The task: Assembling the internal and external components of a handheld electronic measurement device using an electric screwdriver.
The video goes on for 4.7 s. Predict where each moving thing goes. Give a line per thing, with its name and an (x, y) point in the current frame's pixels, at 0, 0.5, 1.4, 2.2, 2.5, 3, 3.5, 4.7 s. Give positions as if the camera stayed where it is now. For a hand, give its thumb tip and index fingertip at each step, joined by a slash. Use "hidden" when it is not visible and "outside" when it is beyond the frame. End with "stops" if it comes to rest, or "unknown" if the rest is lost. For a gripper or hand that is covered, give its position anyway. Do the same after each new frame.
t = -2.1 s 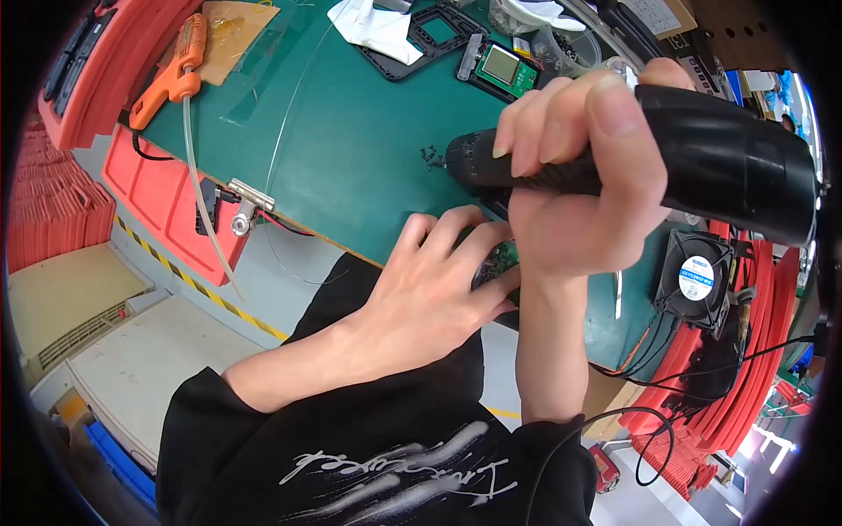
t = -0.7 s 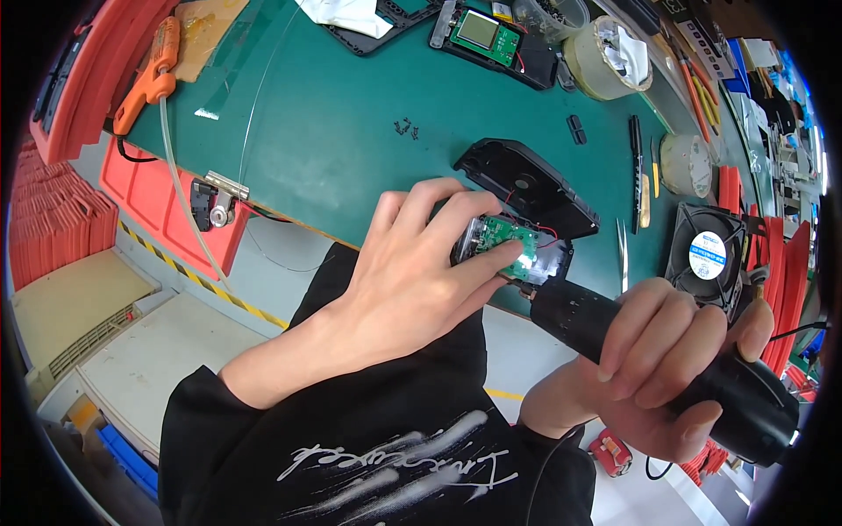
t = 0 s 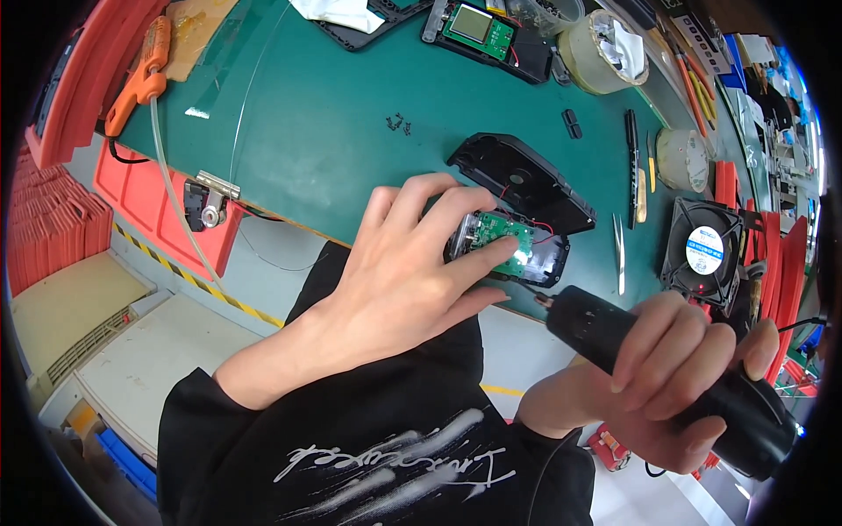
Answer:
black electric screwdriver: (671, 371) (671, 357) (652, 362) (711, 121) (627, 4) outside (673, 368) (668, 370)
device body with circuit board and display: (513, 250) (515, 248) (517, 249) (499, 244) (496, 241) (503, 247) (515, 247) hidden
right hand: (703, 446)/(769, 327) (684, 406)/(759, 261) (656, 410)/(730, 313) (737, 143)/(705, 25) outside unknown

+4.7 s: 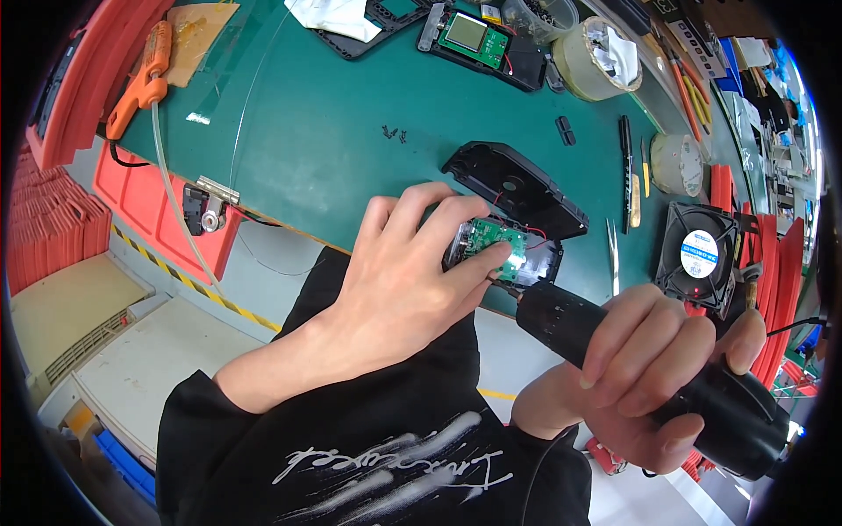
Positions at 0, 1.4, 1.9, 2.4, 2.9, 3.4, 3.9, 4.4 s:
black electric screwdriver: (654, 371) (660, 280) (648, 285) (742, 358) (732, 119) (742, 134) stops
black back cover with speaker grille: (517, 187) (517, 187) (517, 187) (517, 187) (517, 187) (515, 202) (523, 211) (525, 236)
right hand: (682, 448)/(745, 337) (686, 304)/(724, 133) (653, 274)/(687, 107) (787, 369)/(816, 258) (724, 116)/(736, 117) (559, 240)/(554, 228) (563, 254)/(557, 243) (560, 274)/(560, 262)

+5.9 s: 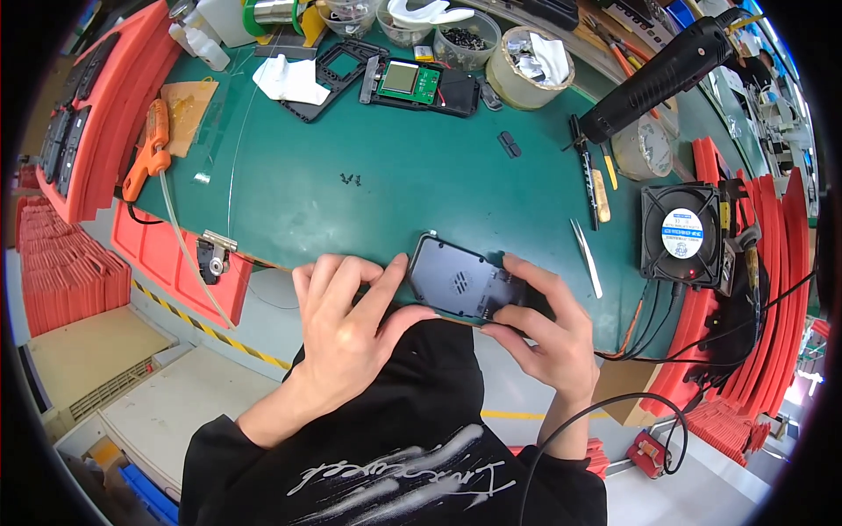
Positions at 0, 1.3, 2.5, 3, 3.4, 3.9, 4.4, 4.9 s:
device body with circuit board and display: (460, 292) (447, 313) (450, 306) (440, 292) (436, 289) (464, 299) (482, 297) (472, 300)
black back cover with speaker grille: (463, 280) (446, 293) (452, 269) (441, 267) (436, 266) (459, 283) (466, 220) (457, 228)
left hand: (421, 315)/(401, 261) (473, 374)/(448, 247) (471, 352)/(443, 224) (468, 330)/(438, 224) (466, 328)/(432, 211) (428, 296)/(429, 227) (455, 300)/(462, 266) (451, 301)/(460, 277)
right hand: (488, 331)/(507, 317) (484, 353)/(512, 266) (512, 327)/(511, 273) (485, 339)/(490, 280) (454, 353)/(481, 276) (480, 328)/(502, 286) (492, 327)/(499, 300) (482, 333)/(464, 319)

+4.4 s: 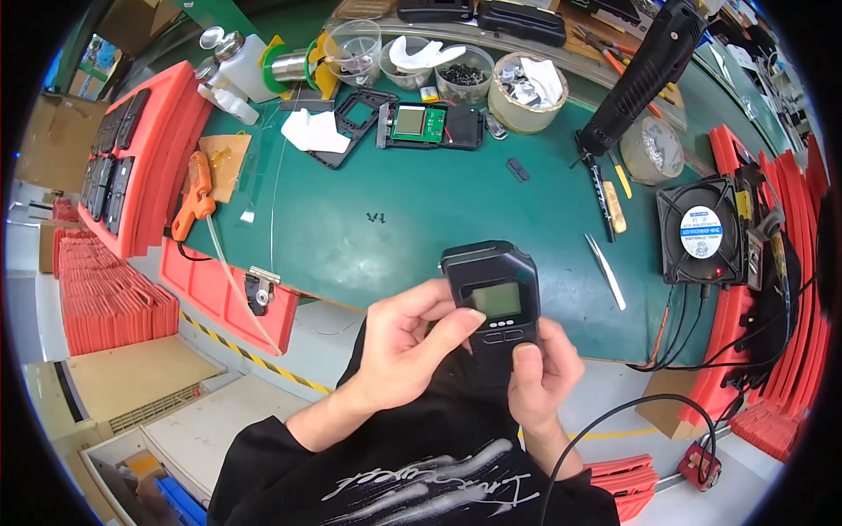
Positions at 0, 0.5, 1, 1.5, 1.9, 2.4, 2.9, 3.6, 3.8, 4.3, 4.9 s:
device body with circuit board and display: (497, 316) (488, 319) (380, 324) (221, 337) (266, 325) (284, 298) (337, 287) (376, 303) (369, 301) (370, 292) (383, 311)
black back cover with speaker grille: (480, 246) (473, 254) (396, 318) (224, 329) (272, 317) (291, 290) (351, 279) (386, 296) (378, 294) (382, 284) (402, 307)
green test battery connector with red wire: hidden hidden hidden hidden hidden (477, 389) (449, 312) (442, 334) (442, 330) (432, 315) (427, 337)
left hand: (468, 319)/(475, 288) (465, 321)/(474, 299) (435, 347)/(393, 268) (260, 347)/(230, 269) (313, 343)/(287, 256) (326, 317)/(314, 231) (393, 298)/(375, 243) (445, 313)/(426, 264) (435, 309)/(417, 260) (411, 290)/(423, 253) (440, 347)/(443, 274)
right hand: (510, 343)/(517, 318) (500, 349)/(487, 337) (431, 387)/(438, 357) (377, 326)/(383, 300) (425, 331)/(430, 317) (501, 369)/(508, 362) (465, 415)/(476, 400) (419, 365)/(455, 308) (425, 355)/(462, 311) (427, 347)/(451, 313) (427, 370)/(435, 333)

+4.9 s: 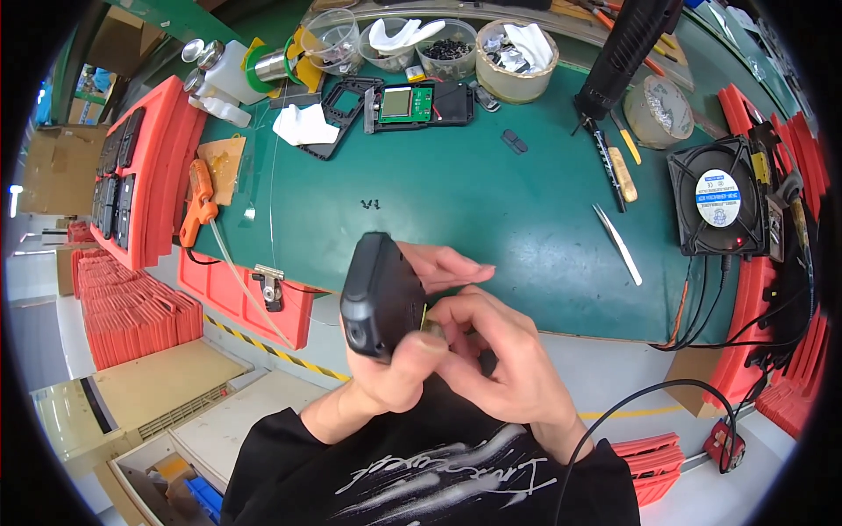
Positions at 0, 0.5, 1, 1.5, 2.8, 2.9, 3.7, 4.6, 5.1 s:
device body with circuit board and display: (371, 301) (469, 272) (512, 254) (514, 256) (518, 257) (518, 258) (517, 276) (377, 296) (364, 342)
black back cover with speaker grille: (391, 296) (468, 219) hidden hidden hidden hidden hidden (391, 292) (384, 338)
green test battery connector with red wire: (429, 325) hidden hidden hidden hidden hidden hidden hidden (445, 346)
left hand: (424, 338)/(439, 259) (509, 343)/(447, 206) (508, 355)/(470, 214) (509, 355)/(473, 215) (508, 353)/(479, 215) unknown
right hand: (430, 359)/(436, 320) (455, 317)/(472, 276) (516, 283)/(482, 271) (516, 284)/(488, 272) (515, 284)/(490, 272) (515, 285)/(490, 272) (503, 320)/(488, 291) (414, 344)/(419, 302) (442, 376)/(462, 346)

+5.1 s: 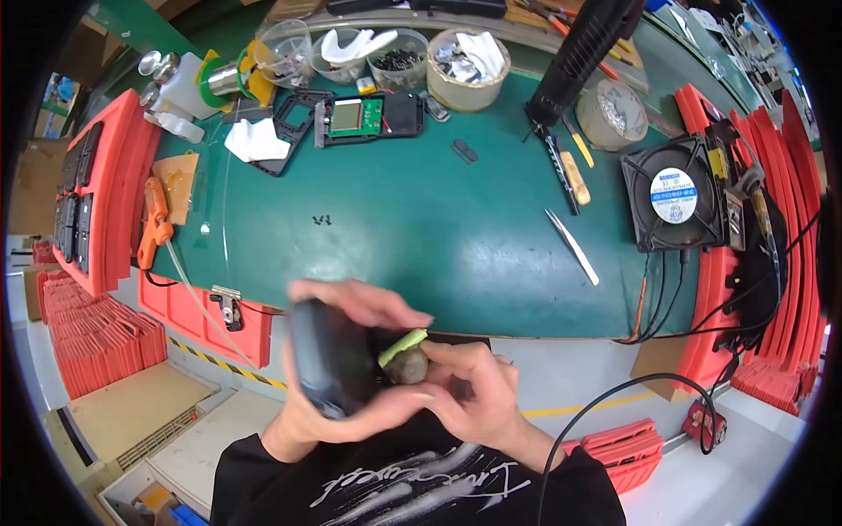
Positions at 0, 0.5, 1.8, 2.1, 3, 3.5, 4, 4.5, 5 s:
black electric screwdriver: (581, 55) (581, 55) (513, 49) (382, 58) (398, 112) (418, 176) (436, 180) (473, 209) (486, 192)
device body with circuit board and display: (322, 362) (381, 300) (463, 276) (448, 290) (414, 282) (414, 282) (414, 282) (414, 282) (457, 277)
black back cover with speaker grille: (342, 356) (390, 293) (457, 270) (441, 285) (409, 276) (409, 276) (409, 276) (409, 276) (452, 274)
small black screw: hidden hidden hidden hidden (332, 224) (294, 258) (301, 261) (297, 265) hidden
left hand: (422, 392)/(362, 311) (416, 356)/(389, 238) (458, 306)/(450, 244) (455, 305)/(448, 244) (333, 243)/(313, 233) (344, 258)/(329, 248) (347, 262)/(335, 254) (397, 280)/(379, 246) (448, 308)/(437, 259)
right hand: (405, 387)/(422, 356) (506, 315)/(503, 313) (598, 3)/outside (585, 16)/(293, 25) (643, 103)/(310, 18) (732, 204)/(326, 12) (747, 215)/(341, 6) (542, 285)/(441, 25) (387, 205)/(437, 99)

